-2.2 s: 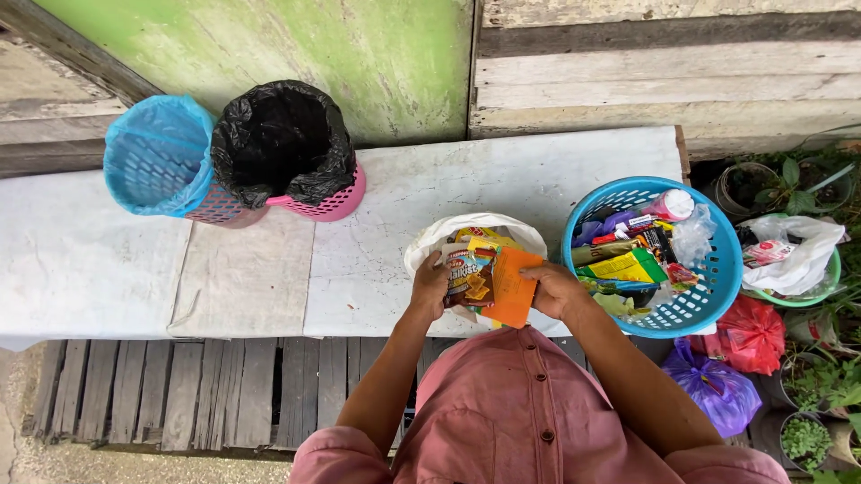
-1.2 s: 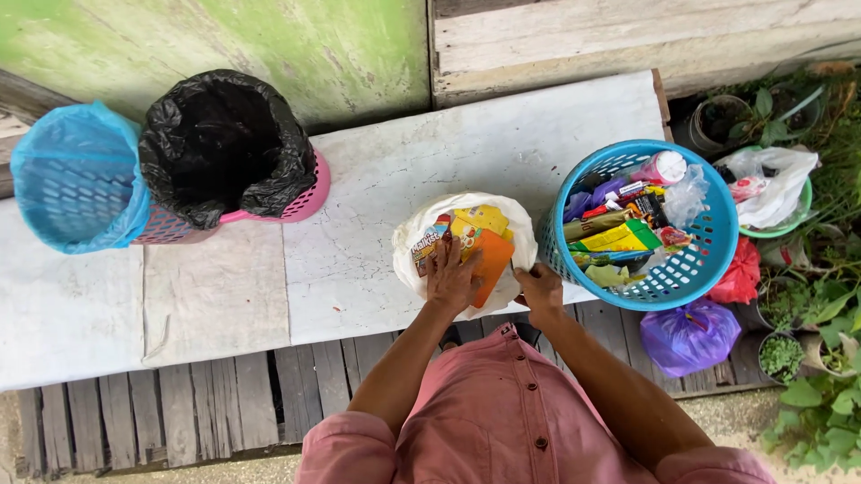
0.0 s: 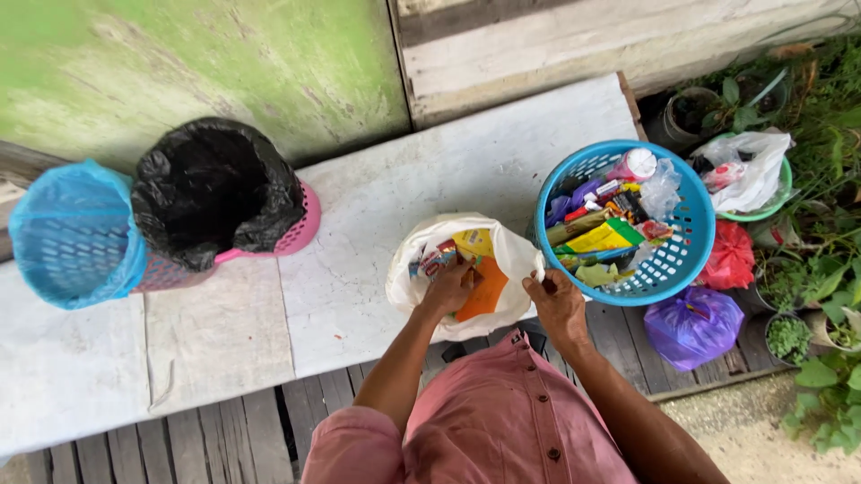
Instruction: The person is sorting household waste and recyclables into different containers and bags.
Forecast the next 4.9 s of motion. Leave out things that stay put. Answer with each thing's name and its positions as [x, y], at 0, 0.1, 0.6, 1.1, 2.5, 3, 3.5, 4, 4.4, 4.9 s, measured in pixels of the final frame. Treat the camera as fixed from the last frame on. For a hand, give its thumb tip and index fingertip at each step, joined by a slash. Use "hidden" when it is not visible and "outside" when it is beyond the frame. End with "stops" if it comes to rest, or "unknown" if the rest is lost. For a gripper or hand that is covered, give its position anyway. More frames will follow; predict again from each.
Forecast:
white plastic bag: [464, 274] [463, 272] [458, 256] [452, 270] [452, 270] [452, 270] [452, 270] [452, 270] [458, 272] [444, 274]
green and yellow packet with clear wrapper: [600, 238] [600, 238] [600, 238] [609, 220] [645, 169] [534, 206] [441, 245] [433, 257] [421, 257] [435, 280]
left hand: [470, 278]/[472, 258] [471, 270]/[471, 255] [544, 245]/[542, 259] [615, 224]/[602, 216] [588, 179]/[562, 164] [499, 225]/[499, 218] [411, 269]/[414, 264] [402, 277]/[407, 274] [386, 278]/[392, 272] [394, 279]/[398, 283]
right hand: [526, 281]/[534, 281] [528, 277]/[539, 273] [658, 218]/[654, 213] [656, 215]/[658, 197] [693, 195]/[690, 179] [580, 223]/[572, 207] [477, 253]/[474, 243] [475, 265]/[475, 258] [491, 289]/[490, 247] [485, 301]/[483, 273]

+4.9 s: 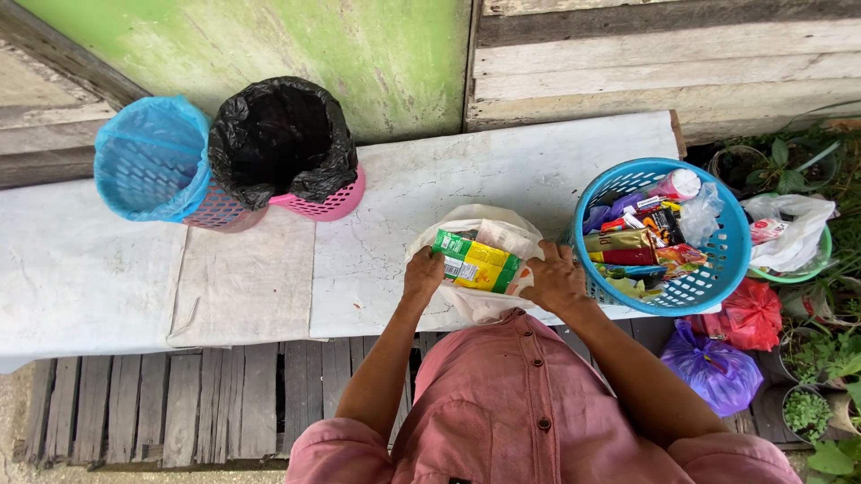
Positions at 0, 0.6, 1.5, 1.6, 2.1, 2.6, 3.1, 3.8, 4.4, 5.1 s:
white plastic bag: [479, 263] [492, 261] [504, 254] [504, 254] [507, 258] [488, 271] [461, 269] [482, 261] [484, 263] [486, 255]
green and yellow packet with clear wrapper: [475, 262] [498, 255] [503, 255] [503, 255] [521, 273] [478, 249] stops
left hand: [437, 253]/[438, 259] [478, 257]/[472, 239] [488, 211]/[474, 197] [495, 233]/[480, 212] [517, 278]/[517, 247] [432, 260]/[430, 227] [416, 260]/[405, 226] [417, 274]/[417, 235] [424, 270]/[421, 226] [428, 267]/[426, 223]
right hand: [524, 288]/[528, 262] [571, 254]/[575, 244] [600, 258]/[605, 236] [599, 259]/[605, 237] [595, 255]/[601, 231] [543, 258]/[531, 232] [488, 248]/[482, 235] [523, 234]/[516, 208] [486, 313]/[486, 312] [485, 316]/[481, 298]

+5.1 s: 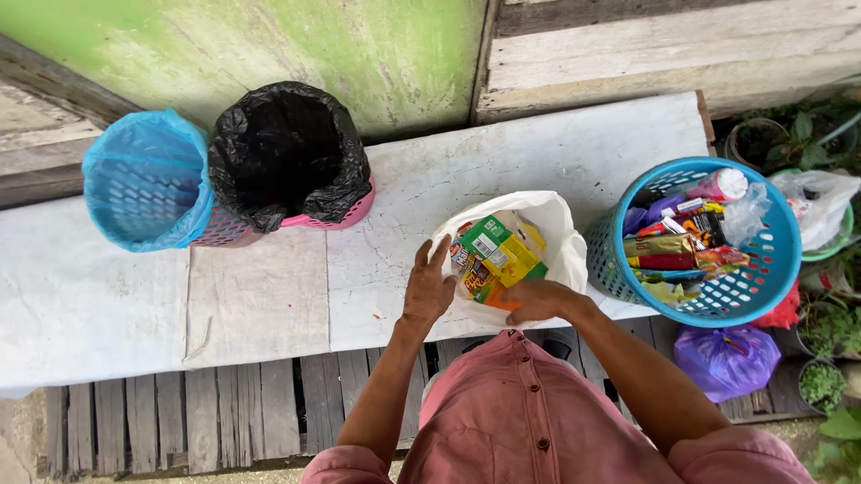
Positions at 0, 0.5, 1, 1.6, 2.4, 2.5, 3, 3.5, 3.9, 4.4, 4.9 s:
black, blue and green snack wrappers: hidden hidden [700, 267] [706, 259] [702, 254] [719, 248] [775, 244] [581, 247] [513, 276] [517, 271] [585, 269]
left hand: [451, 281]/[446, 236] [512, 256]/[496, 221] [685, 231]/[670, 226] [685, 249]/[675, 244] [687, 246]/[683, 233] [701, 239]/[694, 226] [720, 210]/[725, 191] [541, 230]/[541, 217] [486, 269]/[485, 261] [497, 288]/[493, 274] [610, 234]/[599, 228]
right hand: [515, 328]/[508, 307] [590, 263]/[589, 242] [753, 237]/[741, 229] [743, 255]/[736, 245] [723, 266]/[707, 254] [736, 264]/[720, 245] [806, 225]/[791, 206] [617, 239]/[609, 220] [533, 261]/[522, 243] [544, 271]/[533, 256] [685, 226]/[671, 216]

